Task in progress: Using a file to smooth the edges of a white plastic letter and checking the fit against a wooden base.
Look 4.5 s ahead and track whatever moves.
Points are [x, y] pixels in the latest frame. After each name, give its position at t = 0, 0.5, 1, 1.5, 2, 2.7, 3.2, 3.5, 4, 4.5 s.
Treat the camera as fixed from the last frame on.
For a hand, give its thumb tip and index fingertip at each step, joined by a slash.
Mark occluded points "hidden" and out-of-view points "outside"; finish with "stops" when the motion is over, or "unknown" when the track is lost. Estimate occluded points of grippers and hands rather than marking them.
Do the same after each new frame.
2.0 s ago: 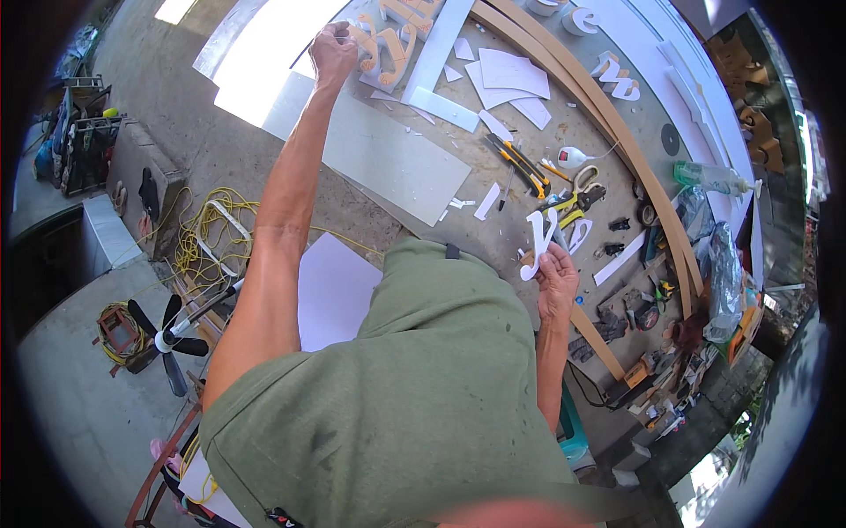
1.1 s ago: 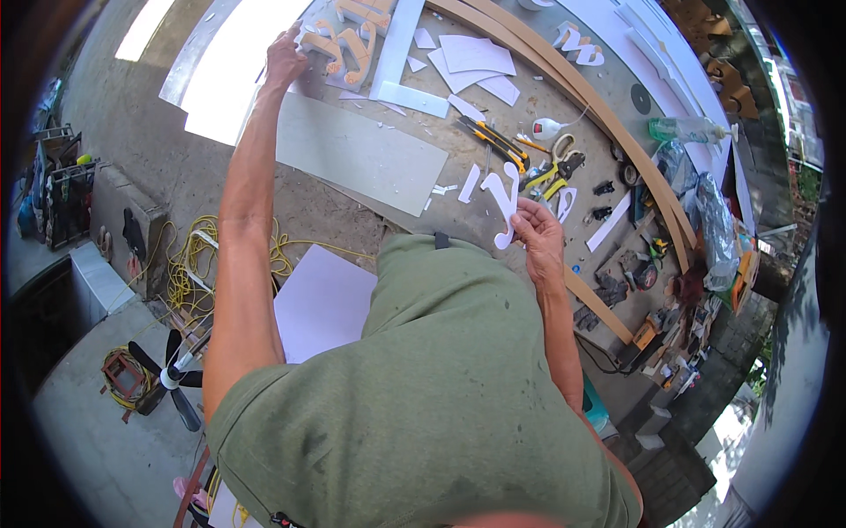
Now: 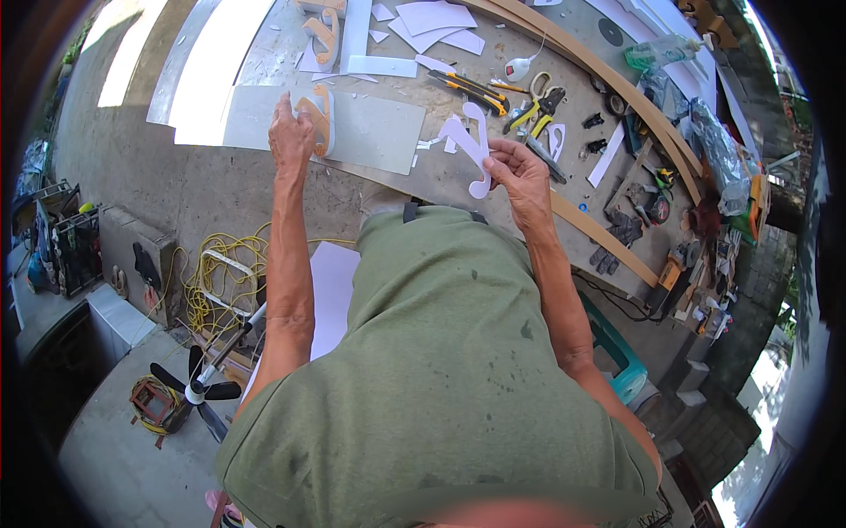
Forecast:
flat white plastic letter y: [473, 148] [474, 122] [449, 97] [444, 86] [446, 104] [444, 129] [445, 130] [443, 124] [443, 120] hidden
thick letter y with tan face and white sides: [319, 120] [314, 101] [394, 96] [421, 101] [431, 118] [439, 139] [439, 142] [437, 137] [440, 141] [490, 131]
left hand: [306, 114]/[288, 93] [321, 108]/[301, 96] [392, 114]/[399, 82] [446, 128]/[448, 98] [430, 120]/[424, 81] [418, 134]/[423, 103] [418, 134]/[425, 107] [415, 127]/[421, 108] [423, 109]/[437, 115] [429, 124]/[442, 93]
right hand: [486, 161]/[486, 145] [489, 137]/[486, 120] [468, 112]/[469, 91] [466, 128]/[468, 106] [472, 147]/[472, 127] [461, 166]/[462, 144] [461, 169]/[462, 146] [460, 168]/[459, 142] [462, 165]/[461, 132] [521, 135]/[486, 137]

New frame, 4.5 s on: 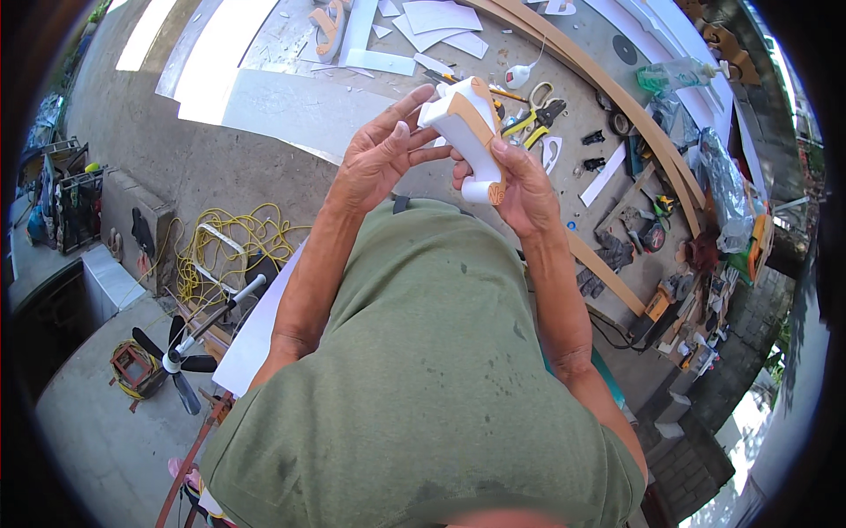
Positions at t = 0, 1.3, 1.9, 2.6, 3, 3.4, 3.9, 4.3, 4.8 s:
thick letter y with tan face and white sides: [471, 135] [470, 174] [470, 177] [481, 168] [483, 170] [483, 172] [485, 173] [484, 171] [466, 174]
left hand: [404, 123]/[426, 92] [420, 163]/[451, 121] [422, 166]/[453, 123] [468, 180]/[449, 135] [468, 178]/[453, 134] [472, 176]/[455, 130] unknown
right hand: [500, 141]/[466, 141] [462, 193]/[464, 175] [462, 199]/[466, 181] [471, 193]/[489, 152] [472, 196]/[496, 149] [469, 199]/[494, 154] [470, 199]/[499, 155] [471, 198]/[500, 154] [494, 195]/[490, 153]

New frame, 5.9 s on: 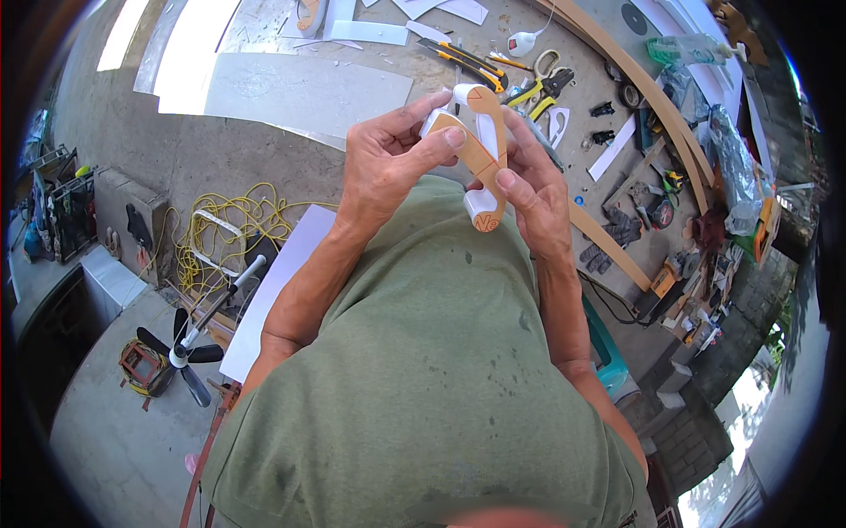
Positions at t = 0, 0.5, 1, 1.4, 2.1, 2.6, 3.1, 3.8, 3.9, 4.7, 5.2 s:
thick letter y with tan face and white sides: [477, 157] [482, 180] [489, 185] [491, 188] [489, 186] [490, 195] [495, 198] [505, 200] [502, 197] [486, 192] [469, 170]
left hand: [454, 136]/[445, 99] [464, 171]/[462, 114] [471, 173]/[466, 118] [473, 177]/[470, 121] [481, 184]/[475, 129] [477, 175]/[472, 130] [480, 177]/[474, 130] [490, 195]/[473, 116] [486, 195]/[473, 115] [475, 180]/[471, 118] [451, 135]/[462, 115]
right hand: [501, 170]/[494, 121] [508, 163]/[503, 110] [510, 164]/[507, 116] [506, 164]/[508, 117] [517, 157]/[506, 124] [531, 158]/[503, 128] [534, 163]/[503, 134] [550, 170]/[522, 133] [543, 173]/[522, 131] [515, 161]/[504, 125] [511, 139]/[477, 133]

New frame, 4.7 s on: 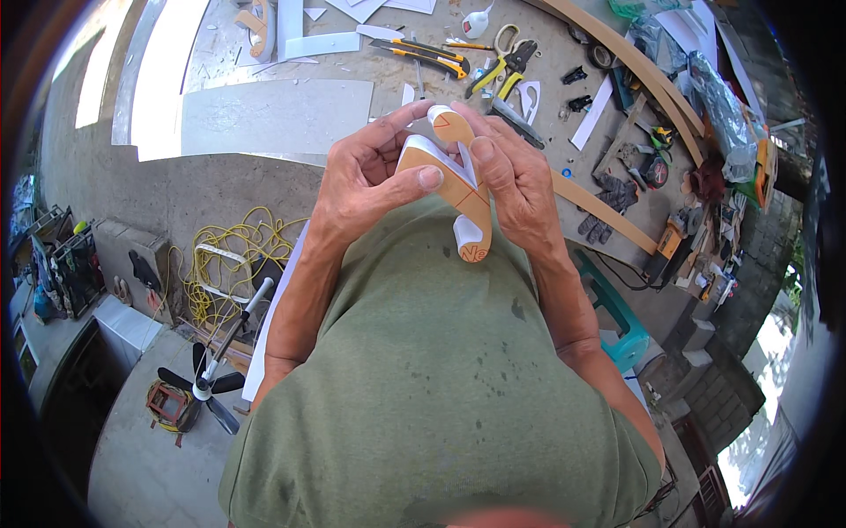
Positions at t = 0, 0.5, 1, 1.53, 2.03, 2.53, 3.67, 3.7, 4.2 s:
thick letter y with tan face and white sides: [453, 182] [437, 161] [410, 127] [415, 131] [411, 128] [419, 131] [440, 142] stops
left hand: [437, 173]/[427, 109] [409, 130]/[421, 107] [364, 105]/[379, 87] [360, 119]/[362, 77] [363, 116]/[350, 72] [403, 131]/[356, 66] [417, 126]/[379, 69] [422, 128]/[381, 68] [434, 144]/[378, 69]
right hand: [475, 144]/[461, 109] [472, 121]/[440, 122] [439, 200]/[456, 140] [446, 206]/[462, 137] [451, 193]/[461, 135] [467, 183]/[464, 135] [476, 156]/[448, 130] [479, 157]/[450, 130] [488, 160]/[456, 126]

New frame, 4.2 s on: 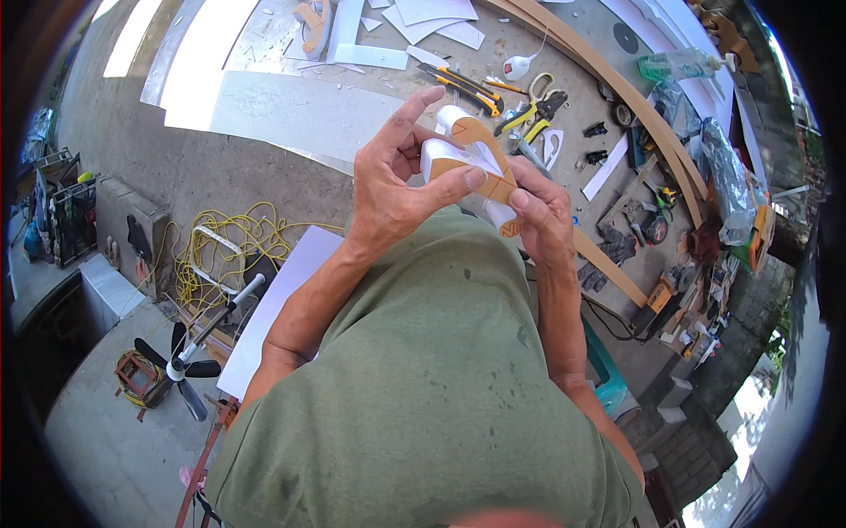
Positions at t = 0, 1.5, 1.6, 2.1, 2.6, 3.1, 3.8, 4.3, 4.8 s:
thick letter y with tan face and white sides: [480, 174] [487, 169] [488, 173] [470, 181] [468, 171] [470, 176] [477, 189] [486, 191] [472, 173]
left hand: [476, 174]/[435, 95] [478, 173]/[444, 97] [481, 174]/[452, 105] [462, 175]/[451, 124] [448, 136]/[445, 106] [443, 134]/[446, 117] [478, 181]/[470, 157] [485, 181]/[472, 176] [462, 162]/[460, 169]
right hand: [517, 197]/[491, 161] [522, 191]/[495, 163] [525, 197]/[498, 164] [506, 218]/[501, 165] [508, 188]/[489, 162] [506, 189]/[486, 169] [509, 181]/[495, 161] [508, 169]/[500, 167] [485, 141]/[482, 145]

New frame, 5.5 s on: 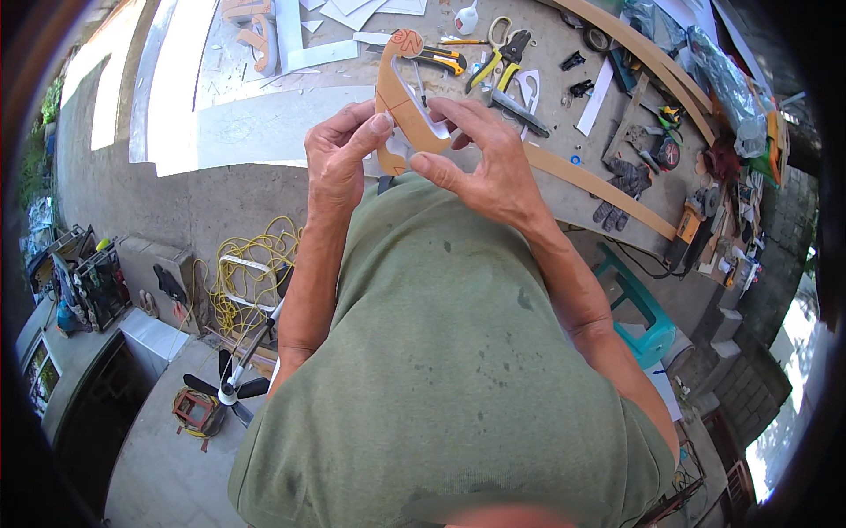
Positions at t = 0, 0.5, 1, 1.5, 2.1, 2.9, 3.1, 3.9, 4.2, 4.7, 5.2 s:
thick letter y with tan face and white sides: [406, 108] [405, 111] [425, 106] [420, 111] [401, 108] [429, 131] [436, 136] [413, 98] [367, 82] [299, 75] [282, 80]
left hand: [381, 122]/[388, 105] [384, 126]/[393, 108] [402, 114]/[410, 115] [397, 115]/[407, 120] [371, 121]/[388, 103] [406, 149]/[413, 118] [413, 163]/[417, 121] [392, 103]/[405, 110] [342, 87]/[358, 91] [283, 91]/[293, 82] [263, 100]/[277, 87]
right hand: [417, 161]/[433, 105] [417, 141]/[426, 114] [432, 118]/[422, 117] [444, 107]/[424, 124] [433, 153]/[437, 120] [450, 95]/[445, 74] [460, 112]/[458, 77] [486, 85]/[480, 95] [532, 122]/[531, 119] [535, 130]/[536, 128] [423, 94]/[436, 87]

